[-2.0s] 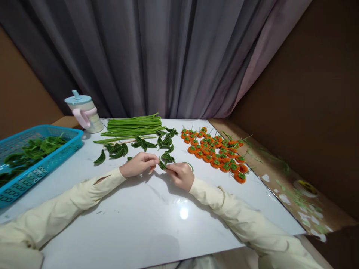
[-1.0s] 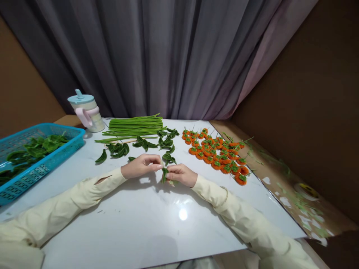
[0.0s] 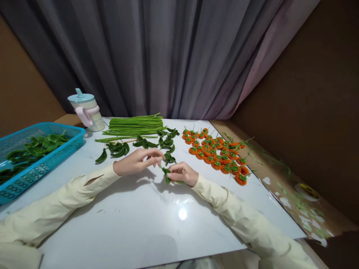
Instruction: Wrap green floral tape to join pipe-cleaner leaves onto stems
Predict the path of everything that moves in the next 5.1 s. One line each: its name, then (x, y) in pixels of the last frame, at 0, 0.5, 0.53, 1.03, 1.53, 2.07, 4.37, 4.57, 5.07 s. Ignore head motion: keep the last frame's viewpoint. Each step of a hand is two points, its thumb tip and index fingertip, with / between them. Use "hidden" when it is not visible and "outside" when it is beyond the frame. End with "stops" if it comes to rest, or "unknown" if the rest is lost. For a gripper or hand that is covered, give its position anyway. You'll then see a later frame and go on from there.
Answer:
green pipe-cleaner leaf: (167, 175) (166, 176) (166, 176) (165, 171) (164, 171) (160, 171) (154, 177) (156, 170) (140, 161)
left hand: (161, 159)/(163, 162) (161, 167)/(160, 169) (161, 167)/(160, 169) (163, 164)/(160, 170) (162, 165)/(159, 173) (150, 145)/(146, 154) (144, 221)/(153, 217) (160, 194)/(170, 179) (150, 173)/(155, 168)
right hand: (167, 174)/(168, 180) (166, 176)/(168, 181) (166, 176)/(168, 181) (170, 172)/(169, 175) (171, 172)/(168, 173) (162, 174)/(161, 162) (346, 194)/outside (260, 186)/(260, 161) (172, 185)/(166, 183)

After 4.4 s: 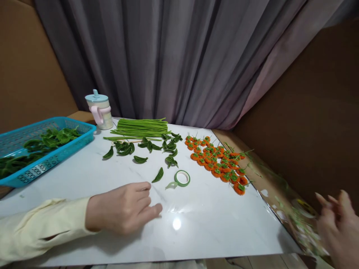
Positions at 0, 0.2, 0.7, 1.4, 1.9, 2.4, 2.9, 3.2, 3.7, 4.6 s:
green pipe-cleaner leaf: (159, 176) (161, 170) (144, 160) (140, 168) stops
left hand: (147, 214)/(156, 212) (162, 192)/(172, 180) (154, 173)/(158, 169) (169, 131)/(174, 130) (181, 141)/(185, 134) (173, 134)/(172, 135) (163, 128)/(164, 127) (152, 134)/(157, 129) (145, 148)/(144, 147) (164, 160)/(163, 157)
right hand: (338, 210)/(351, 189) (257, 194)/(258, 170) (173, 186)/(168, 184) (168, 179)/(165, 175) (170, 185)/(172, 180) (173, 181)/(173, 179) (172, 181)/(171, 179) (172, 179)/(171, 178) (171, 178)/(171, 179) (170, 179)/(173, 177)

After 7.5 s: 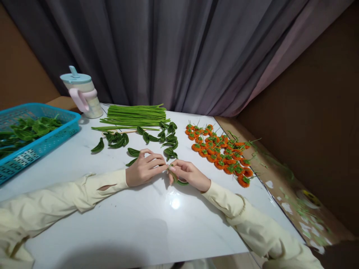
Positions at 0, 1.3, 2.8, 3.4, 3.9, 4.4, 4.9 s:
left hand: (158, 167)/(169, 169) (169, 169)/(169, 170) (168, 168)/(169, 167) (167, 166)/(169, 169) stops
right hand: (171, 167)/(172, 173) (173, 172)/(174, 169) (173, 171)/(179, 170) (172, 172)/(178, 171) (172, 171)/(173, 169) stops

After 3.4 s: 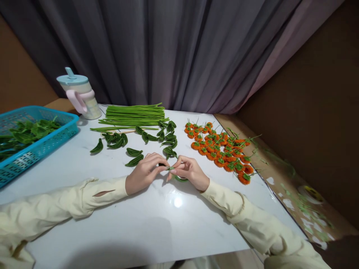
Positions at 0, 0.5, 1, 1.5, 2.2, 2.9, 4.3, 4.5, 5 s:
green pipe-cleaner leaf: (163, 166) (162, 165) (162, 164) (163, 165) (165, 172) (163, 173) (161, 165) stops
right hand: (171, 171)/(177, 169) (171, 170)/(173, 168) (173, 165)/(172, 167) (172, 170)/(172, 166) (173, 172)/(169, 172) (174, 171)/(172, 176) (171, 171)/(173, 169) (171, 171)/(172, 165) (173, 171)/(171, 168)

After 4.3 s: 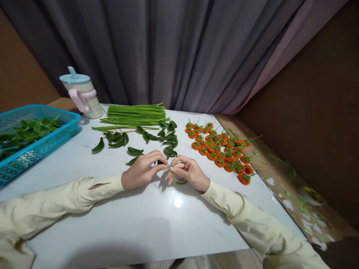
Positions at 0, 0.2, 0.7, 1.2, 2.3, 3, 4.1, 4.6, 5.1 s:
green pipe-cleaner leaf: (162, 164) (161, 163) (162, 164) (162, 160) (164, 161) (163, 169) (161, 181) (156, 185) (162, 160)
left hand: (166, 164)/(167, 168) (167, 164)/(167, 168) (167, 164)/(167, 169) (167, 162)/(168, 160) (165, 160)/(166, 165) (168, 167)/(167, 170) (168, 170)/(169, 171) (166, 182)/(164, 170) (169, 168)/(168, 158)
right hand: (172, 170)/(173, 168) (172, 170)/(173, 164) (174, 170)/(172, 167) (174, 168)/(172, 166) (171, 166)/(170, 166) (173, 172)/(172, 175) (172, 171)/(172, 174) (173, 180)/(168, 185) (171, 170)/(171, 174)

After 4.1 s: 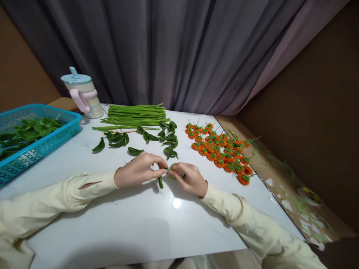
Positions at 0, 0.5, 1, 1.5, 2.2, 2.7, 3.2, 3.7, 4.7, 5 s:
green pipe-cleaner leaf: (160, 181) (155, 185) (162, 160) (161, 170) (160, 171) hidden hidden hidden (164, 172) (161, 174)
left hand: (167, 170)/(169, 171) (165, 182)/(164, 170) (169, 168)/(168, 158) (164, 165)/(166, 171) (170, 177)/(161, 180) (167, 170)/(161, 178) (168, 176)/(161, 181) (164, 182)/(162, 185) (166, 166)/(163, 173) (171, 171)/(162, 178)
right hand: (171, 171)/(171, 174) (172, 180)/(168, 185) (170, 170)/(170, 174) (171, 173)/(170, 174) (166, 179)/(167, 181) (166, 179)/(166, 179) (167, 182)/(167, 184) (169, 185)/(170, 191) (169, 175)/(170, 177) (167, 177)/(169, 178)

